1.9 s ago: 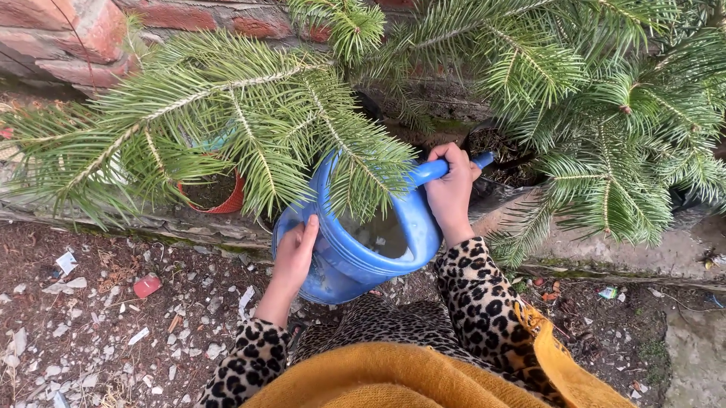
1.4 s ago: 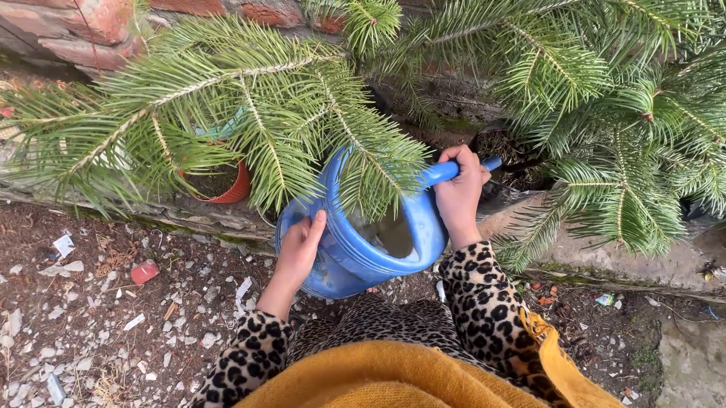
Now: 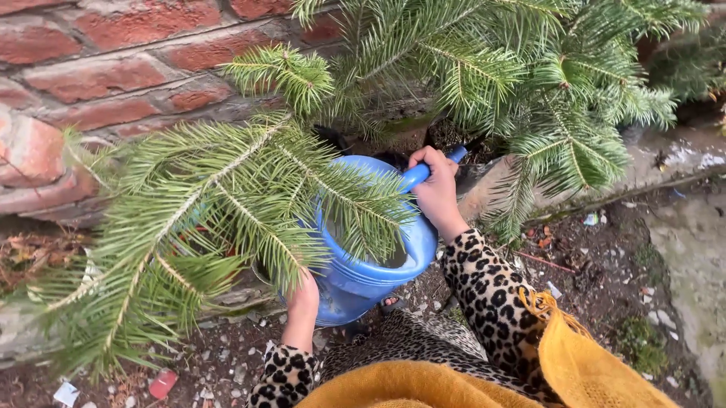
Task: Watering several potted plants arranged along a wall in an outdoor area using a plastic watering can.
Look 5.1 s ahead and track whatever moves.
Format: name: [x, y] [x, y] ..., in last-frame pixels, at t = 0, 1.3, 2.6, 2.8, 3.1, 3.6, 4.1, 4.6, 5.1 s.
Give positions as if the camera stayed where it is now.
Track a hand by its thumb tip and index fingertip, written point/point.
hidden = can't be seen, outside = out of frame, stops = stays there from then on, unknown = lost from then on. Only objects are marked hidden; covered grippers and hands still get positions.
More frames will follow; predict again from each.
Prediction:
blue plastic watering can: [365, 244] [363, 247] [316, 301] [311, 308] [308, 308] [306, 309] [254, 355] [144, 399] [122, 351]
left hand: [299, 265]/[297, 264] [280, 274]/[277, 269] [237, 320]/[259, 326] [232, 324]/[250, 339] [231, 324]/[250, 338] [224, 336]/[248, 340] [157, 389]/[191, 374] outside/[102, 397] [23, 368]/[89, 360]
right hand: [399, 174]/[410, 168] [394, 173]/[405, 167] [350, 240]/[347, 229] [344, 244]/[339, 232] [339, 249]/[331, 236] [332, 249]/[321, 234] [280, 283]/[268, 288] [178, 322]/[162, 331] [153, 272]/[139, 278]

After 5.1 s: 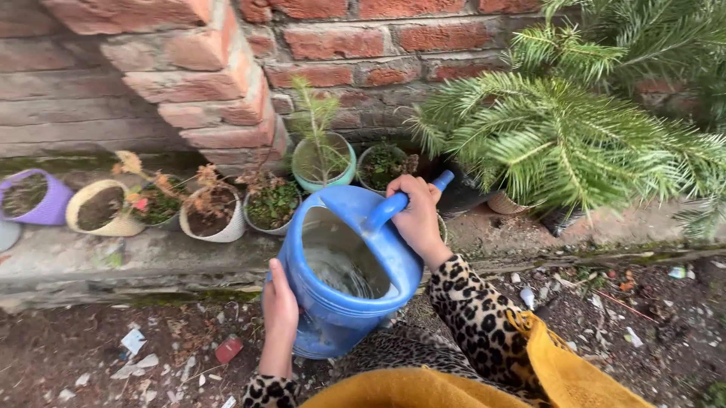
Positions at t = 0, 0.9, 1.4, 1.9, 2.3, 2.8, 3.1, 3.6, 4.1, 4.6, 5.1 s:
blue plastic watering can: [348, 266] [344, 223] [345, 209] [344, 207] [347, 205] [344, 207] [341, 210] [344, 209] [335, 210] [319, 233] [308, 250]
left hand: [273, 260]/[293, 275] [286, 198]/[309, 229] [292, 181]/[317, 224] [290, 181]/[315, 221] [300, 176]/[319, 220] [293, 179]/[313, 222] [289, 184]/[310, 221] [306, 182]/[317, 225] [290, 189]/[303, 220] [263, 219]/[280, 247] [253, 241]/[269, 264]
right hand: [391, 200]/[387, 201] [399, 160]/[402, 155] [409, 154]/[414, 150] [404, 155]/[409, 152] [410, 153]/[417, 152] [406, 156]/[411, 154] [399, 158]/[404, 157] [404, 158]/[409, 156] [383, 158]/[386, 144] [351, 189]/[361, 196] [338, 208]/[348, 217]

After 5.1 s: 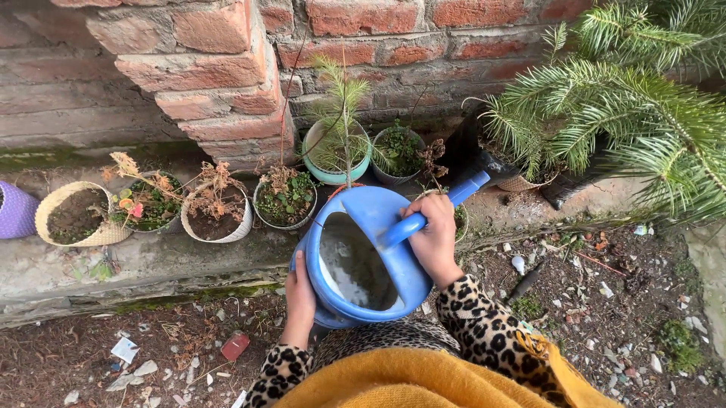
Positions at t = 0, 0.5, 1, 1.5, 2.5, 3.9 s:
blue plastic watering can: [363, 254] [361, 264] [359, 268] [371, 244] [373, 242] [364, 243]
left hand: [302, 250]/[310, 269] [291, 257]/[300, 273] [286, 258]/[301, 263] [293, 248]/[304, 262] [317, 220]/[329, 248] [328, 250]/[330, 268]
right hand: [397, 209]/[409, 218] [397, 222]/[404, 234] [393, 228]/[396, 238] [403, 194]/[411, 203] [438, 205]/[457, 204] [440, 172]/[427, 180]

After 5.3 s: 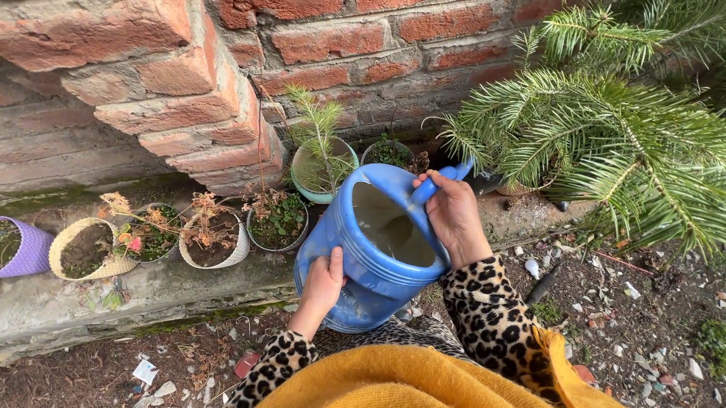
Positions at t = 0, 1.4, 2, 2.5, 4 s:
blue plastic watering can: [373, 246] [377, 236] [361, 249] [349, 253] [352, 258]
left hand: [341, 249]/[350, 286] [352, 236]/[357, 276] [324, 263]/[334, 293] [310, 262]/[320, 284] [312, 267]/[320, 283]
right hand: [432, 173]/[427, 173] [444, 161]/[440, 160] [409, 187]/[404, 189] [394, 182]/[389, 193] [400, 195]/[393, 201]

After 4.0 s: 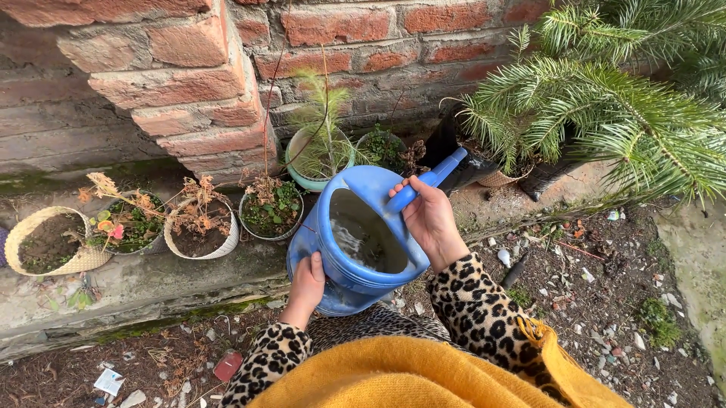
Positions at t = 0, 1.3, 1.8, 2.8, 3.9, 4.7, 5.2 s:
blue plastic watering can: [361, 239] [360, 238] [359, 241] [296, 302] [301, 307] [308, 297] [313, 273]
left hand: [320, 250]/[324, 268] [316, 249]/[325, 284] [322, 254]/[330, 273] [246, 298]/[255, 332] [255, 305]/[254, 346] [258, 300]/[262, 339] [261, 287]/[275, 324]
right hand: [411, 176]/[404, 182] [424, 176]/[410, 178] [423, 184]/[410, 185] [369, 253]/[351, 247] [375, 259]/[358, 252] [376, 249]/[359, 242] [367, 211]/[350, 210]

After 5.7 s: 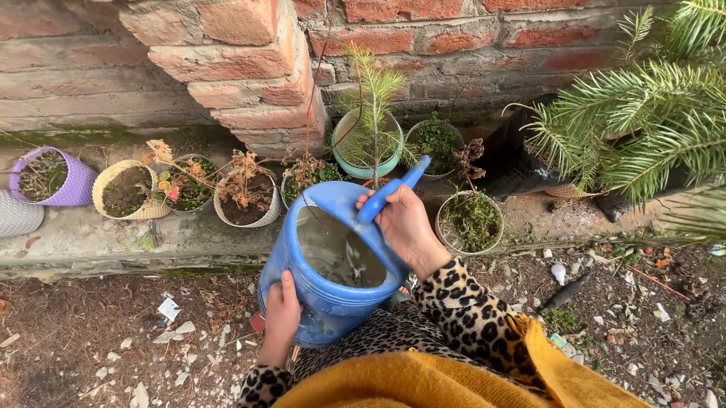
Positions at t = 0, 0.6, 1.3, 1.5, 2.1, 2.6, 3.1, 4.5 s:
blue plastic watering can: [334, 261] [340, 260] [293, 288] [259, 303] [223, 308] [235, 308] stops
left hand: [287, 273]/[299, 301] [292, 273]/[307, 304] [230, 301]/[250, 295] [209, 304]/[235, 303] [180, 310]/[201, 336] [192, 310]/[212, 337] [188, 312]/[217, 324] [190, 311]/[208, 305]
right hand: [387, 198]/[377, 194] [390, 194]/[379, 192] [330, 241]/[319, 236] [306, 259]/[297, 252] [273, 267]/[267, 260] [285, 266]/[281, 262] [284, 267]/[277, 262] [281, 267]/[272, 266]

